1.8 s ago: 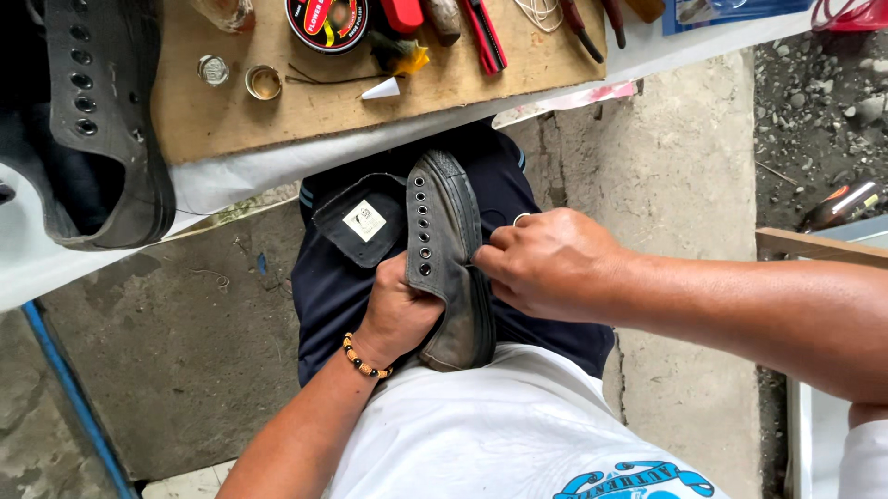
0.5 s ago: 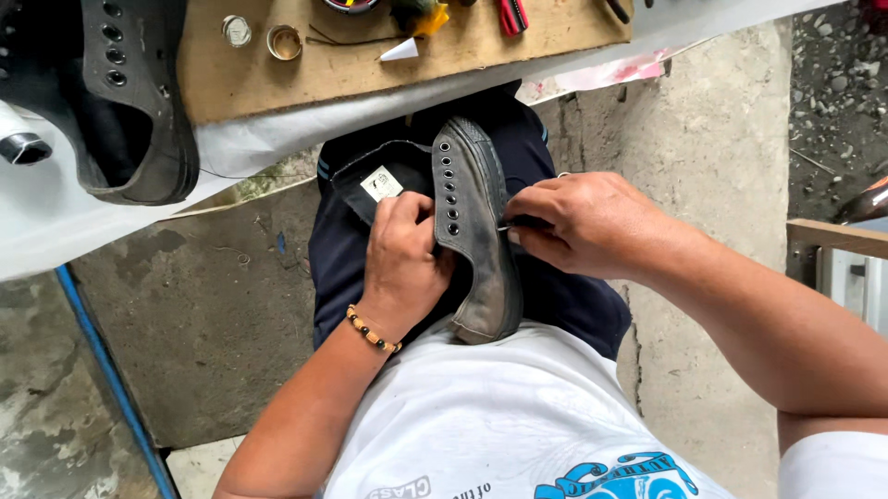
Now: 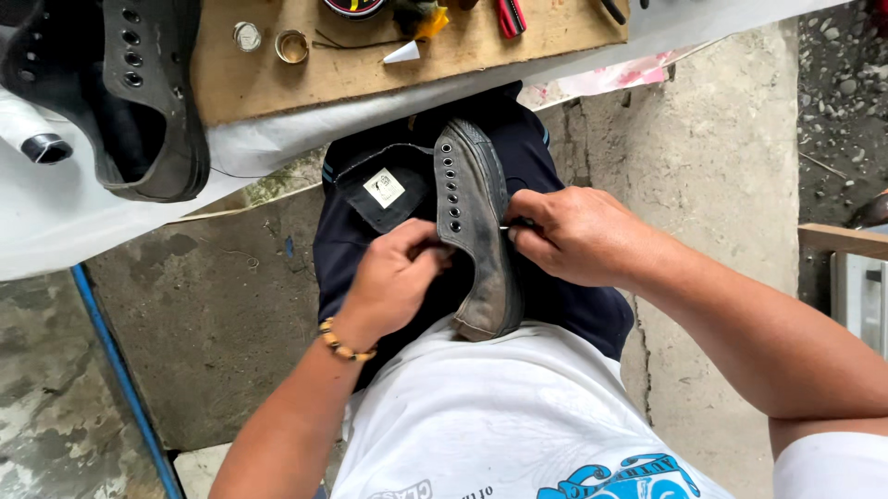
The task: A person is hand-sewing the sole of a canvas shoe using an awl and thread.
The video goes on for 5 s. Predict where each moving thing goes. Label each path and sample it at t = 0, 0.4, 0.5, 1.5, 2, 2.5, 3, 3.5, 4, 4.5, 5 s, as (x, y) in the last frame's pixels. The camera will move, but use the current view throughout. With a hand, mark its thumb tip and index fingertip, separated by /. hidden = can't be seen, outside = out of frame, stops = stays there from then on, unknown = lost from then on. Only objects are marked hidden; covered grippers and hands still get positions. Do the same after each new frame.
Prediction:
dark gray canvas shoe: (477, 230) (475, 228) (471, 226) (463, 226) (467, 223) (465, 225) (467, 223) (470, 228) (473, 275) (477, 286) (467, 271)
black-handled sewing awl: (519, 223) (524, 222) (525, 219) (517, 228) (520, 218) (523, 219) (529, 223) (612, 233) (733, 240) (533, 213) (723, 168)
thin black thread: hidden hidden hidden hidden hidden hidden hidden (547, 212) (619, 183) (467, 121) (520, 161)
left hand: (441, 249)/(453, 239) (465, 251)/(482, 230) (465, 252)/(479, 234) (437, 247)/(441, 235) (403, 225)/(392, 197) (416, 238)/(409, 222) (418, 240)/(414, 222) (432, 245)/(428, 232) (525, 212)/(514, 208) (525, 177)/(528, 157) (523, 201)/(524, 178)
right hand: (513, 229)/(511, 228) (510, 231)/(520, 223) (505, 230)/(529, 224) (479, 258)/(500, 235) (522, 222)/(513, 210) (524, 220)/(514, 212) (526, 230)/(519, 216) (623, 230)/(590, 232) (761, 245)/(674, 215) (504, 217)/(536, 225) (649, 184)/(635, 139)

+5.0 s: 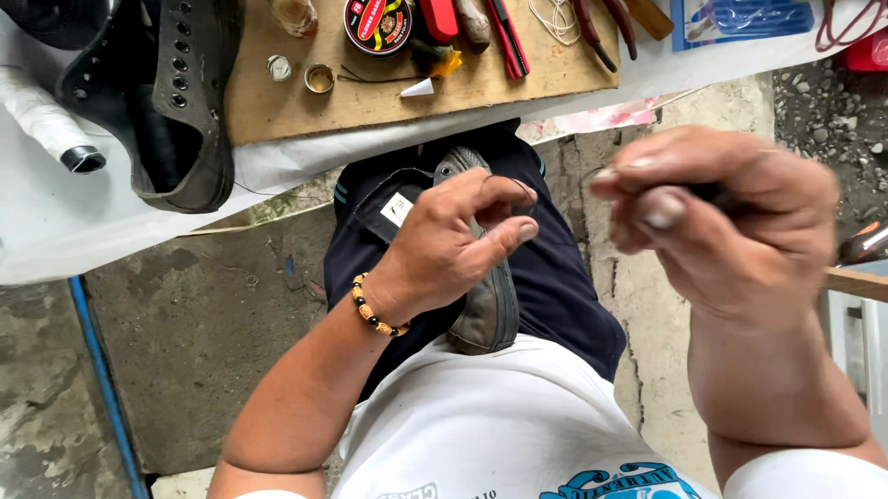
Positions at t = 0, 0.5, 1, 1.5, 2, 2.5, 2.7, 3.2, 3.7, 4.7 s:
dark gray canvas shoe: (486, 284) (486, 284) (472, 248) stops
black-handled sewing awl: (701, 194) (637, 175) (538, 245) (567, 251) (524, 251) (514, 250) (512, 250) (510, 252) (568, 266) (525, 265)
thin black thread: (524, 187) (519, 187) (516, 202) (523, 205) (530, 208) (537, 210) (538, 212) (538, 210) (532, 215) (532, 215)
left hand: (528, 222)/(528, 202) (484, 177)/(497, 163) (438, 272)/(442, 261) (432, 269)/(414, 284) (440, 279)/(451, 258) (436, 262)/(418, 247) (433, 247)/(404, 258) (422, 237)/(391, 267) (467, 270)/(451, 258) (482, 277)/(482, 260)
right hand: (639, 206)/(627, 169) (609, 161)/(617, 96) (516, 249)/(517, 235) (571, 238)/(563, 256) (486, 260)/(512, 247) (480, 263)/(517, 261) (478, 262)/(513, 263) (479, 264)/(507, 265) (538, 261)/(548, 235) (524, 269)/(505, 249)

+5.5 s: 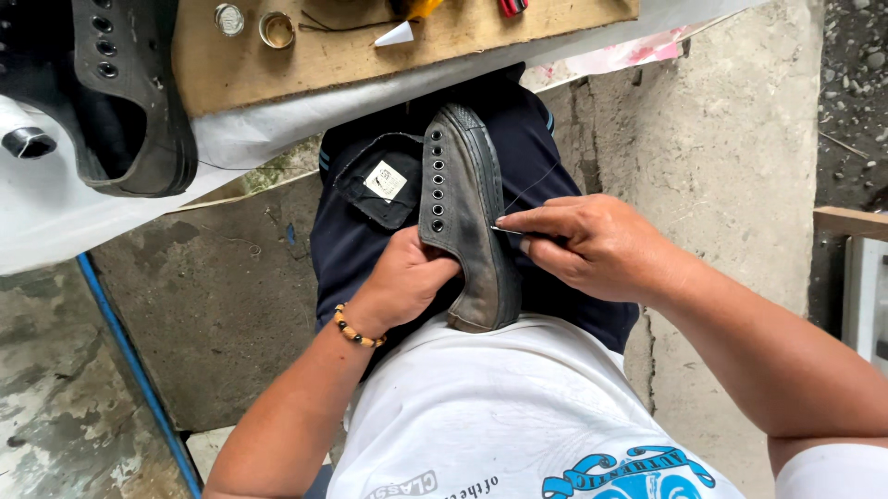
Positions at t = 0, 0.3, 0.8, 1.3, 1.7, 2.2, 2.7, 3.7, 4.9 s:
black-handled sewing awl: (524, 234) (528, 229) (521, 225) (513, 224) (511, 223) (526, 213) (519, 220) (525, 226) (531, 214)
left hand: (471, 259)/(484, 245) (472, 243)/(477, 234) (478, 238)/(485, 226) (477, 233)/(489, 222) (481, 232)/(491, 220) (457, 218)/(450, 212) (446, 258)/(452, 256) (465, 245)/(462, 224) (378, 211)/(363, 179)
right hand: (526, 235)/(500, 219) (529, 229)/(506, 218) (522, 228)/(509, 227) (515, 218)/(500, 222) (510, 225)/(503, 224) (520, 231)/(518, 211) (517, 229)/(513, 219) (505, 245)/(521, 217) (532, 218)/(523, 202)

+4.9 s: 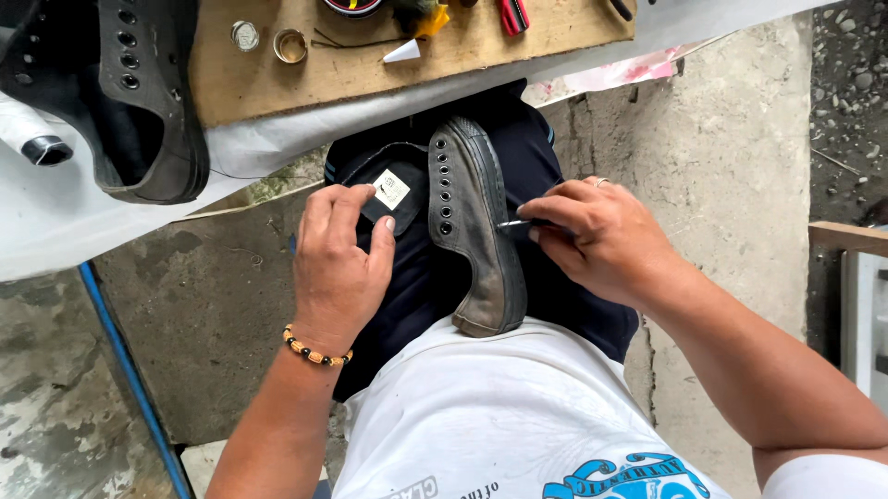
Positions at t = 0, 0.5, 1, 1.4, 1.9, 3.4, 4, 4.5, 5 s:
dark gray canvas shoe: (477, 226) (477, 226) (491, 254) (495, 284) (491, 260) (477, 230) stops
black-handled sewing awl: (533, 223) (545, 229) (645, 231) (683, 222) (539, 215) (544, 218) (555, 247) (524, 231) (522, 232)
thin black thread: hidden hidden (571, 211) (570, 148) (524, 108) (521, 154) stops
left hand: (384, 219)/(371, 188) (404, 223)/(393, 199) (511, 239)/(515, 200) (548, 190)/(544, 193) (533, 138)/(538, 122) (429, 242)/(422, 237) (434, 279)/(424, 290) (445, 263)/(441, 243) (436, 249)/(408, 236)
right hand: (534, 227)/(525, 212) (549, 234)/(538, 221) (654, 229)/(615, 221) (724, 233)/(659, 161) (503, 221)/(497, 214) (525, 221)/(525, 205) (568, 234)/(554, 251) (490, 244)/(528, 229) (486, 249)/(523, 238)

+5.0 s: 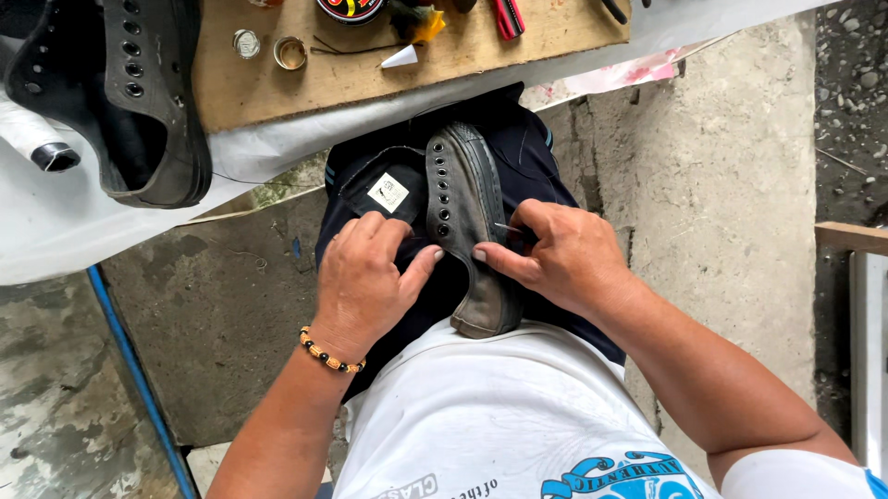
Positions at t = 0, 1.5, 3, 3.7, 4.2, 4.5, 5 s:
black-handled sewing awl: (519, 233) (595, 198) (554, 255) (558, 256) (523, 249) stops
left hand: (434, 249)/(406, 238) (423, 247)/(401, 235) (487, 270)/(490, 248) (496, 264)/(498, 248) (477, 266)/(489, 252) (476, 260)/(483, 247) (475, 257)/(479, 246)
right hand: (483, 250)/(520, 239) (559, 192)/(563, 179) (549, 262)/(530, 245) (567, 264)/(548, 249) (527, 254)/(503, 232) (527, 250)/(503, 230) (533, 241)/(506, 233)

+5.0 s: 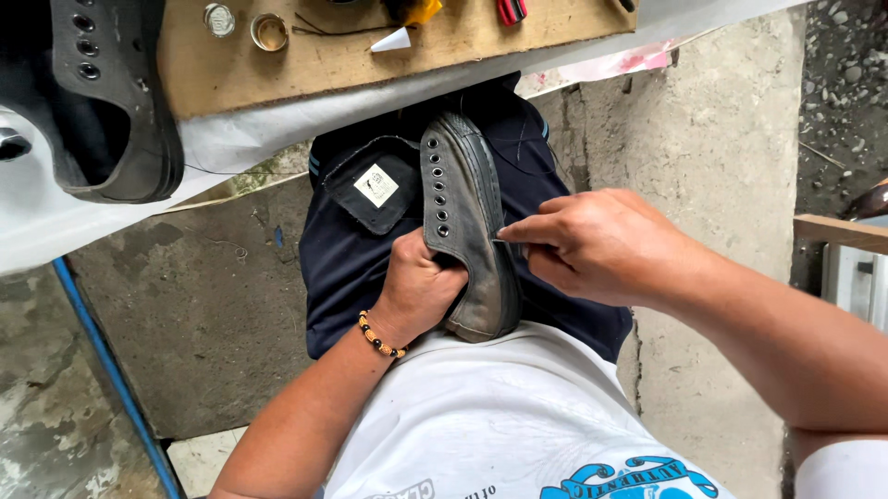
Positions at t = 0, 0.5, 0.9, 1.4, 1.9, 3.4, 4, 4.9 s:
black-handled sewing awl: (516, 245) (506, 242) (494, 241) (494, 246) (517, 234) (529, 232) (504, 241) (544, 243)
left hand: (467, 256)/(472, 244) (469, 253)/(478, 248) (461, 250)/(472, 243) (463, 254)/(474, 249) (430, 238)/(424, 226) (455, 264)/(445, 243) (354, 235)/(366, 214) (452, 246)/(442, 222)
right hand: (530, 244)/(501, 234) (518, 239)/(496, 240) (513, 249)/(515, 241) (506, 253)/(516, 243) (511, 248)/(517, 225) (531, 231)/(522, 239) (474, 269)/(497, 251) (548, 255)/(530, 236)

